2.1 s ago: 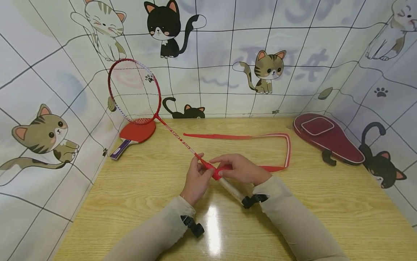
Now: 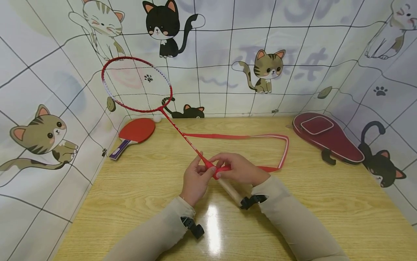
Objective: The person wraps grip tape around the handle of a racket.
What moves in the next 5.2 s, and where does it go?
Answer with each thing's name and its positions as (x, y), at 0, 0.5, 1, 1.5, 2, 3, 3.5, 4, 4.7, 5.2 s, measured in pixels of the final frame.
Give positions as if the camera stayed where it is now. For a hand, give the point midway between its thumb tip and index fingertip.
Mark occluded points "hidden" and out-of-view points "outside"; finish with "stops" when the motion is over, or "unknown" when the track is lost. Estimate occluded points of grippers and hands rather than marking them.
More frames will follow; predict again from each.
red badminton racket: (172, 123) (165, 129) (166, 131) (165, 131) stops
red grip tape strip: (278, 136) (277, 136) (276, 137) (275, 138) (273, 139) (271, 141) (270, 141) (269, 141) stops

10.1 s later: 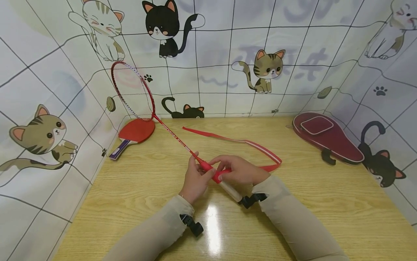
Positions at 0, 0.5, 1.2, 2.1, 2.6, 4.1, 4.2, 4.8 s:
red grip tape strip: (258, 146) (256, 145) (255, 145) (254, 146) (252, 146) (251, 144) stops

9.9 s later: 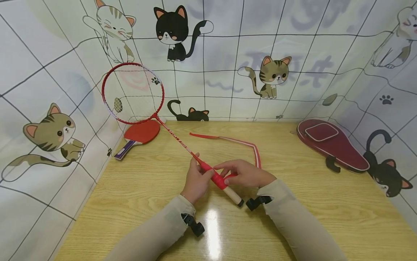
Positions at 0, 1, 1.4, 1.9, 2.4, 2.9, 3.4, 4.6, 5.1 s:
red grip tape strip: (251, 145) (250, 145) (250, 145) (248, 145) (247, 144) (245, 145) (243, 145) (239, 145) (236, 144)

